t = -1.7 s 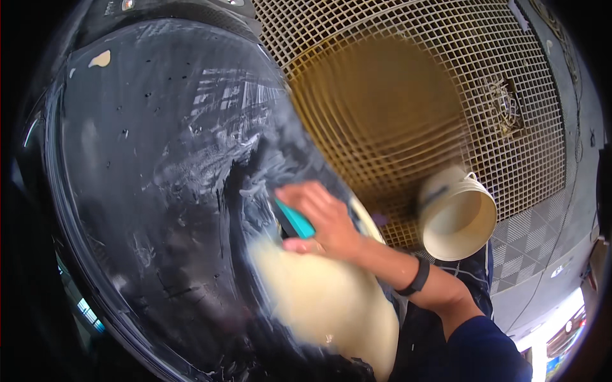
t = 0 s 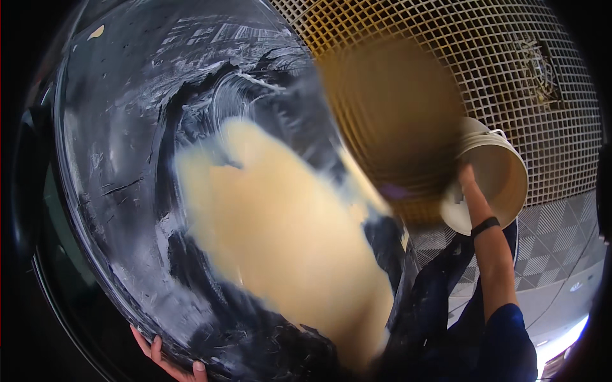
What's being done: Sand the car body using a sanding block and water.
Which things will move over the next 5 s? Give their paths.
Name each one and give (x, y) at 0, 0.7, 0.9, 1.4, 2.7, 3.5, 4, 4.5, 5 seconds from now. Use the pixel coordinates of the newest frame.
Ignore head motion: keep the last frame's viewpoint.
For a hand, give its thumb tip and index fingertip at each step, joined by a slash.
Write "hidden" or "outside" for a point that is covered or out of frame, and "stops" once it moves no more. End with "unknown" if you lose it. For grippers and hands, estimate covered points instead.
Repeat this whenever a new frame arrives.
teal sanding block with sandpaper: (460, 189) (238, 101) (247, 186) (309, 139) (295, 101) (242, 120) (290, 101) (315, 102) (251, 151)
left hand: (204, 360)/(157, 325) (215, 363)/(167, 331) (214, 359)/(167, 328) (209, 361)/(162, 330) (211, 349)/(168, 322) (215, 354)/(168, 325) (217, 349)/(169, 322) (210, 344)/(168, 318) (207, 346)/(167, 321)
right hand: (476, 150)/(477, 158) (219, 133)/(226, 89) (227, 210)/(226, 149) (280, 154)/(307, 127) (270, 114)/(297, 82) (225, 149)/(239, 94) (254, 125)/(278, 86) (298, 110)/(323, 86) (227, 178)/(267, 97)

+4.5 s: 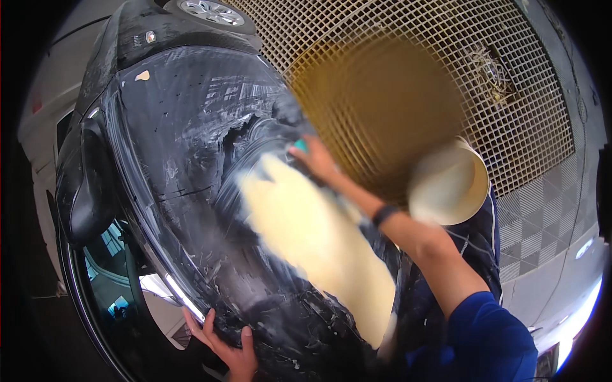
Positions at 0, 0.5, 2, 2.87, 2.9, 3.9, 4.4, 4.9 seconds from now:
teal sanding block with sandpaper: (300, 147) (265, 181) (347, 255) (445, 187) (448, 186) (322, 225) (325, 213) (334, 236)
right hand: (290, 154)/(304, 135) (253, 198)/(271, 145) (333, 267)/(340, 235) (428, 196)/(443, 175) (429, 193)/(445, 173) (315, 240)/(320, 203) (315, 227)/(323, 191) (329, 256)/(329, 206)

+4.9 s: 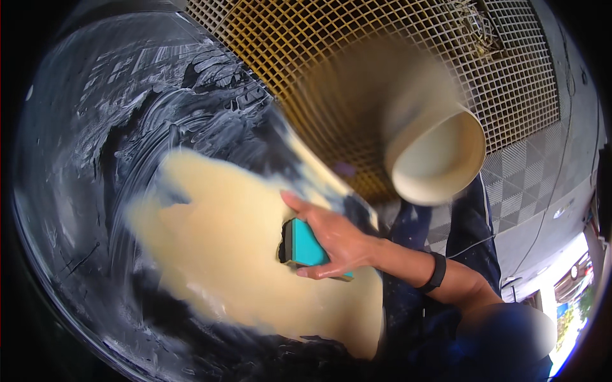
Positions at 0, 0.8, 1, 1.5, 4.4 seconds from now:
teal sanding block with sandpaper: (305, 244) (431, 136) (405, 143) (285, 178) (271, 225)
right hand: (302, 272)/(292, 200) (405, 147)/(419, 137) (408, 142)/(418, 142) (282, 205)/(285, 166) (267, 247)/(254, 194)

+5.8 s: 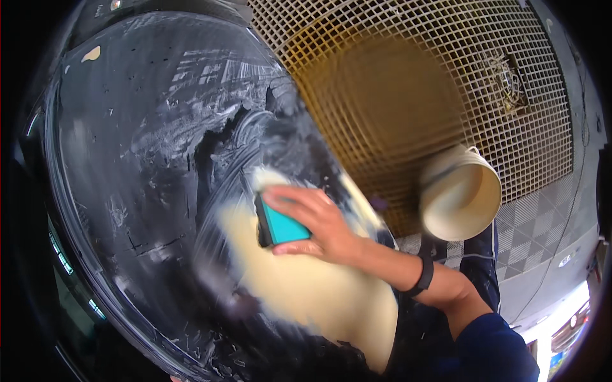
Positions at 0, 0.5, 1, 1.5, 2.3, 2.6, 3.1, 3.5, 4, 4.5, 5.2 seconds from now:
teal sanding block with sandpaper: (281, 221) (275, 187) (337, 132) (450, 200) (294, 151) (244, 262) (241, 252) (327, 168) (275, 195) (311, 285) (295, 320)
left hand: outside/(203, 380) outside/(206, 379) outside/(203, 380) outside outside/(211, 371) outside/(209, 376) outside/(212, 371) unknown
right hand: (272, 246)/(264, 188) (270, 229)/(265, 170) (342, 129)/(351, 121) (438, 191)/(445, 193) (284, 172)/(301, 139) (237, 282)/(219, 216) (239, 272)/(228, 206) (319, 171)/(333, 148) (254, 226)/(270, 146) (300, 310)/(295, 227) (297, 342)/(283, 294)

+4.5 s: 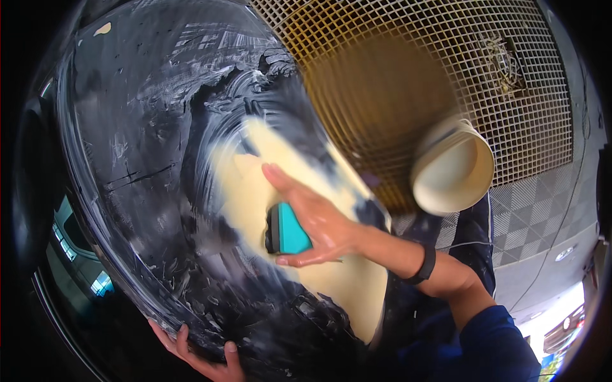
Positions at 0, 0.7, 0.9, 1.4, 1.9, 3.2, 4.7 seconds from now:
teal sanding block with sandpaper: (290, 230) (273, 266) (291, 277) (394, 207) (439, 220) (474, 231) (464, 205)
left hand: (232, 343)/(180, 324) (225, 334)/(180, 319) (223, 334)/(179, 319) (220, 333)/(179, 319) (249, 256)/(212, 202) (316, 195)/(297, 146) (193, 300)/(142, 275)
right hand: (280, 259)/(275, 171) (276, 292)/(260, 236) (291, 299)/(265, 239) (388, 190)/(394, 183) (431, 201)/(425, 194) (477, 210)/(464, 203) (438, 202)/(438, 184)

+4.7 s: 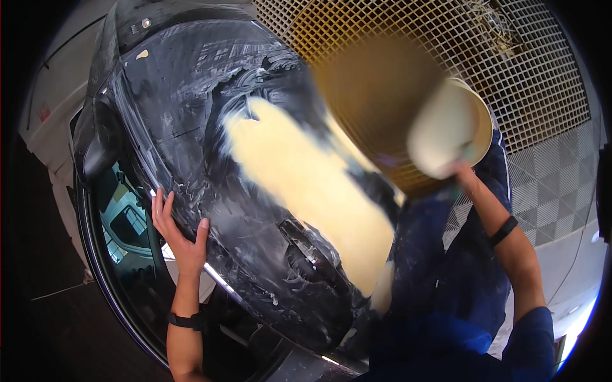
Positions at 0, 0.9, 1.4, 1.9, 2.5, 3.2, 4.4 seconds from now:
teal sanding block with sandpaper: (464, 158) (237, 181) (436, 148) (466, 141) (250, 111) (251, 110) (265, 113)
left hand: (206, 218)/(173, 193) (205, 226)/(175, 201) (197, 233)/(171, 209) (196, 240)/(171, 218) (210, 236)/(191, 215) (211, 245)/(196, 230) (209, 245)/(197, 232)
right hand: (433, 154)/(437, 142) (237, 207)/(222, 141) (420, 149)/(434, 133) (449, 131)/(455, 127) (248, 121)/(260, 95) (240, 128)/(252, 100) (260, 113)/(273, 92)

